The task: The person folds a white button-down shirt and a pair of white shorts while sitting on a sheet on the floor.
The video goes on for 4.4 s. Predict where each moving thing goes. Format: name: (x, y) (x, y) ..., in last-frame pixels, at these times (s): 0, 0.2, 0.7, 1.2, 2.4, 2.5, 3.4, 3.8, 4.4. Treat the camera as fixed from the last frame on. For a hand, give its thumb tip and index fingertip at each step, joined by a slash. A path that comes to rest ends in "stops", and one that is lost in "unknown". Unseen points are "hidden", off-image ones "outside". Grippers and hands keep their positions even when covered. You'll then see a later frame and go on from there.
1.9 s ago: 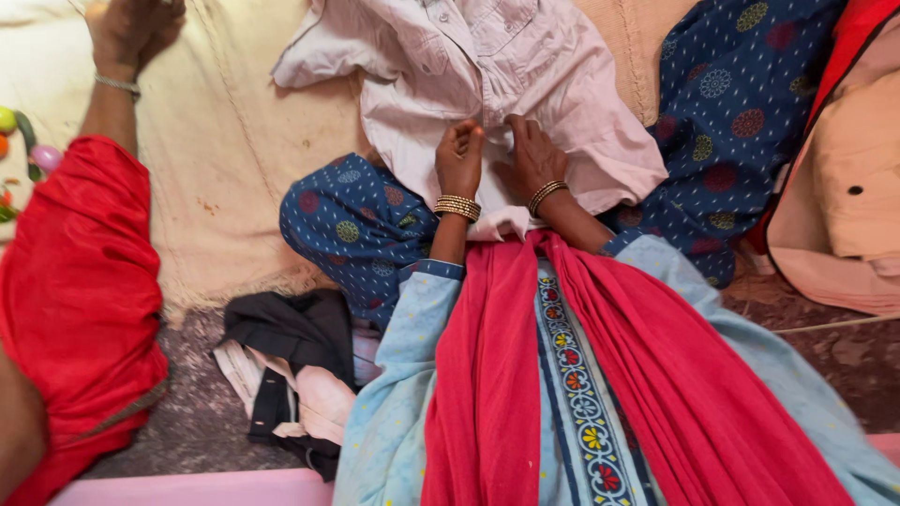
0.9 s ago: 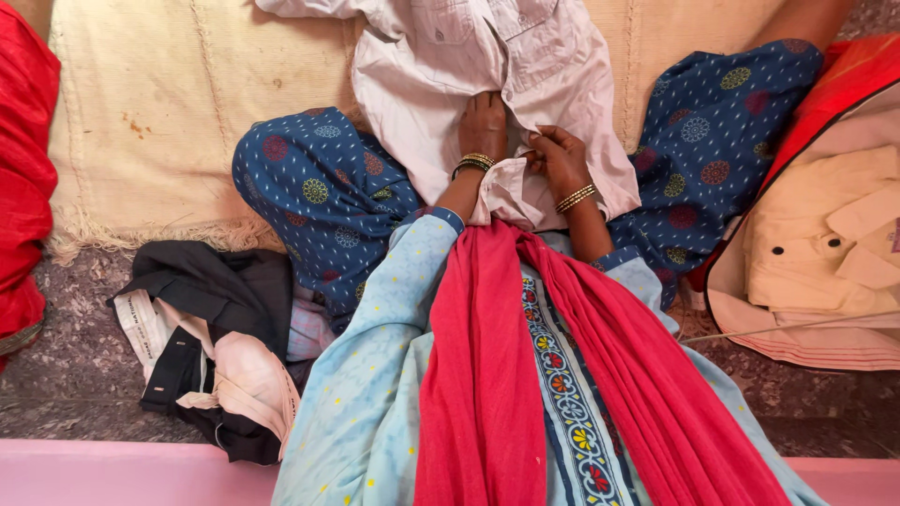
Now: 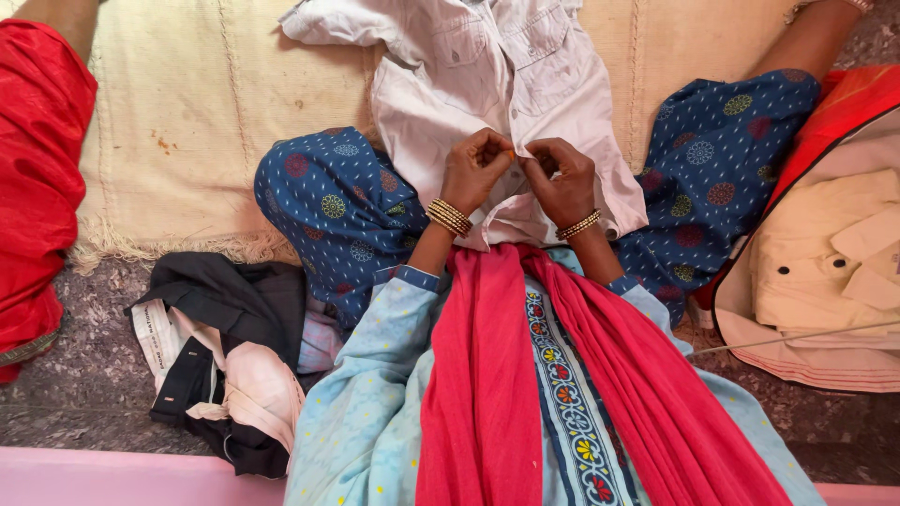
white button-down shirt: (506, 87) (507, 87) (506, 92) (512, 102) (491, 57) (496, 58) outside outside outside
left hand: (510, 157)/(508, 153) (509, 154)/(509, 150) (507, 152)/(507, 145) (511, 153)/(508, 141) outside outside outside outside outside
right hand: (526, 157)/(530, 150) (525, 157)/(528, 153) (520, 157)/(522, 152) (519, 159)/(524, 155) outside outside (554, 62)/(591, 17) (584, 112)/(582, 98) (574, 127)/(590, 103)

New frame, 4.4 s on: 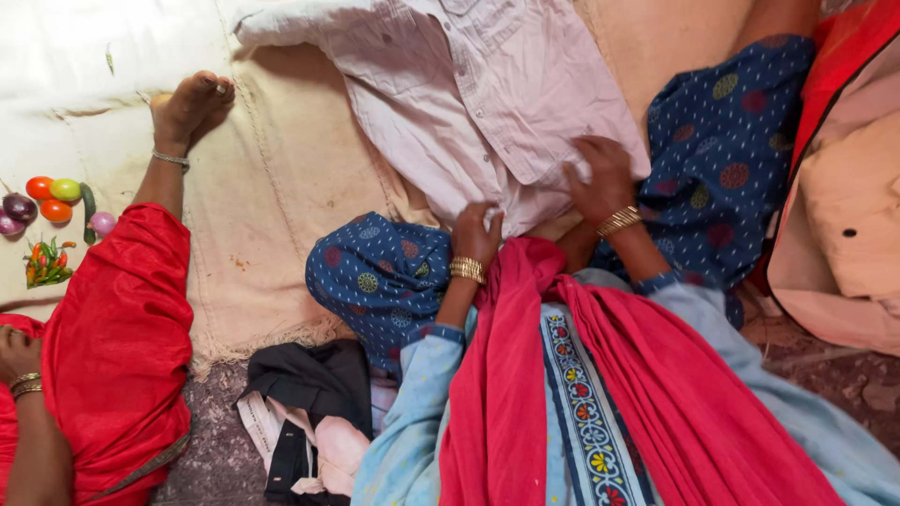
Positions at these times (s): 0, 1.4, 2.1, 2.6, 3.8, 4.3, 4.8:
white button-down shirt: (471, 82) (480, 94) (481, 106) (483, 105) (485, 112) (479, 121) (484, 129)
left hand: (202, 68)/(230, 60) (494, 172)/(490, 171) (492, 167)/(493, 162) (492, 168)/(483, 152) (501, 209)/(502, 203) (500, 208)/(504, 199) (500, 211)/(499, 204)
right hand: (565, 167)/(573, 143) (515, 165)/(515, 164) (506, 169)/(501, 166) (503, 168)/(501, 166) (633, 185)/(645, 157) (537, 193)/(544, 189) (525, 220)/(524, 219)

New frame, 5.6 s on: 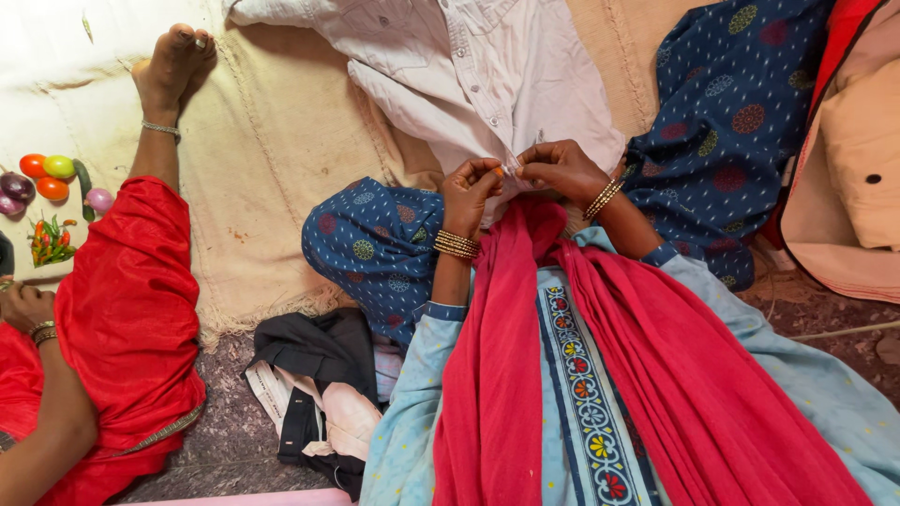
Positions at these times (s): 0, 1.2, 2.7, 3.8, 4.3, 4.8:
white button-down shirt: (478, 73) (479, 74) (475, 74) (472, 72) (469, 38) (532, 110)
left hand: (498, 172)/(497, 165) (499, 172)/(498, 164) (496, 171)/(497, 163) (485, 170)/(450, 152) (475, 154)/(448, 144) (558, 258)/(563, 247)
right hand: (524, 173)/(519, 172) (523, 172)/(515, 168) (511, 169)/(507, 168) (528, 145)/(543, 109) (588, 97)/(600, 98) (817, 50)/(812, 34)

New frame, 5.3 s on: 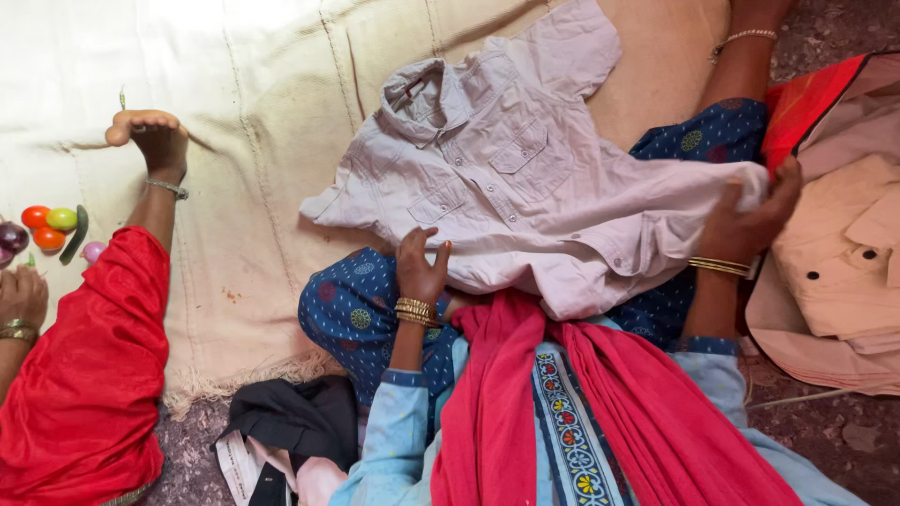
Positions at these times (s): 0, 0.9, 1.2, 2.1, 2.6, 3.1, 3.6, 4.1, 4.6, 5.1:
white button-down shirt: (513, 204) (493, 168) (479, 177) (480, 175) (456, 85) (475, 91) (466, 106) (472, 108) (466, 102) (464, 102)
left hand: (447, 243)/(434, 230) (468, 174)/(427, 147) (389, 157)/(327, 148) (120, 126)/(149, 149) (167, 111)/(165, 136) (195, 73)/(219, 115) (223, 77)/(249, 63) (226, 66)/(253, 58) (214, 79)/(243, 62) (209, 76)/(230, 65)
right hand: (739, 192)/(784, 164) (471, 103)/(507, 32) (503, 96)/(506, 83) (552, 76)/(554, 60) (566, 77)/(600, 25) (597, 161)/(624, 133) (615, 146)/(633, 140) (589, 168)/(609, 146) (591, 165)/(609, 148) (591, 161)/(593, 157)

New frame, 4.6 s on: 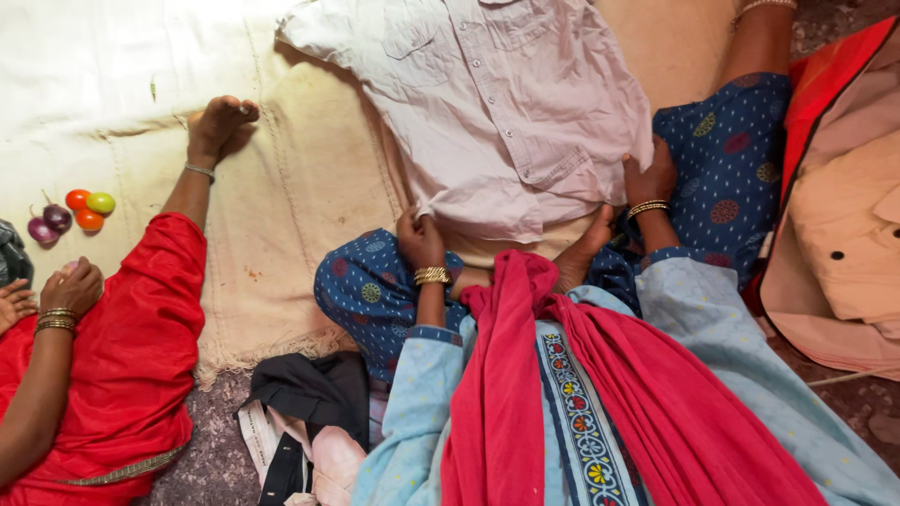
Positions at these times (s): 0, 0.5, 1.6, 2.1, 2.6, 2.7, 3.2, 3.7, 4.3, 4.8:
white button-down shirt: (495, 96) (492, 95) (499, 100) (498, 125) (519, 143) (516, 145) (505, 132) (508, 129) (511, 130) (505, 121)
left hand: (232, 79)/(261, 61) (227, 74)/(249, 62) (221, 104)/(243, 90) (223, 87)/(257, 55) (238, 112)/(260, 81) (229, 100)/(252, 76) (508, 187)/(469, 165) stops
right hand: (626, 159)/(647, 140) (626, 154)/(628, 150) (671, 159)/(673, 144) (691, 198)/(699, 187) (594, 177)/(622, 150) (543, 188)/(569, 150) (539, 148)/(576, 109) outside (527, 60)/(546, 6) (535, 96)/(557, 56)

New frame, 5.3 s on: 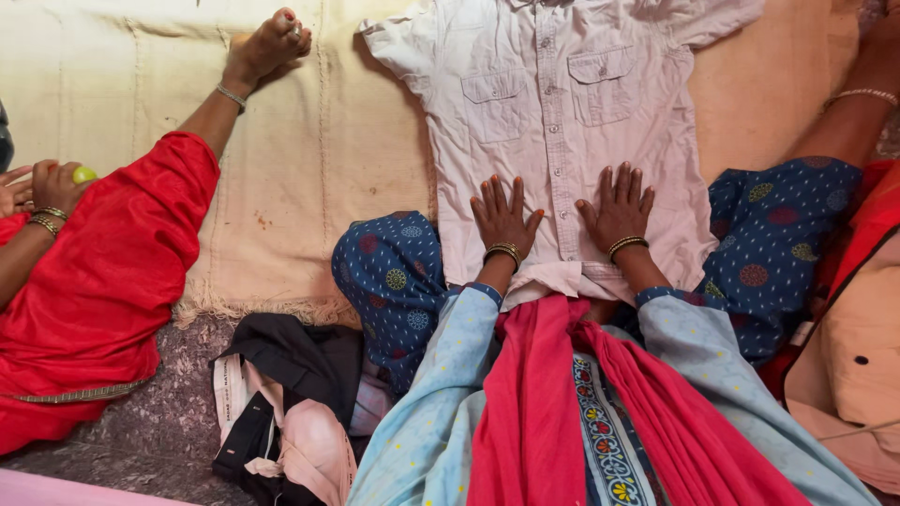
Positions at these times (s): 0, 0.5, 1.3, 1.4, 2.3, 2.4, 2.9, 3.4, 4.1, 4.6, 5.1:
white button-down shirt: (558, 138) (554, 135) (553, 130) (555, 126) (559, 140) (565, 141) (572, 130) (576, 157) (571, 157) (571, 147) (568, 149)
left hand: (540, 209)/(515, 176) (542, 185)/(517, 155) (513, 82)/(485, 50) (506, 94)/(478, 63) (533, 129)/(508, 96) (527, 143)/(504, 110) (535, 212)/(516, 195) (554, 283)/(550, 274) (514, 299)/(504, 264) (480, 273)/(474, 255) (478, 263)/(476, 260)
right hand: (580, 201)/(610, 167) (572, 174)/(604, 140) (573, 63)/(600, 31) (588, 76)/(621, 42) (612, 110)/(653, 74) (644, 130)/(683, 99) (679, 197)/(707, 172) (721, 225)/(723, 205) (714, 244)/(723, 254) (714, 235)/(722, 233) (703, 239)/(708, 233)

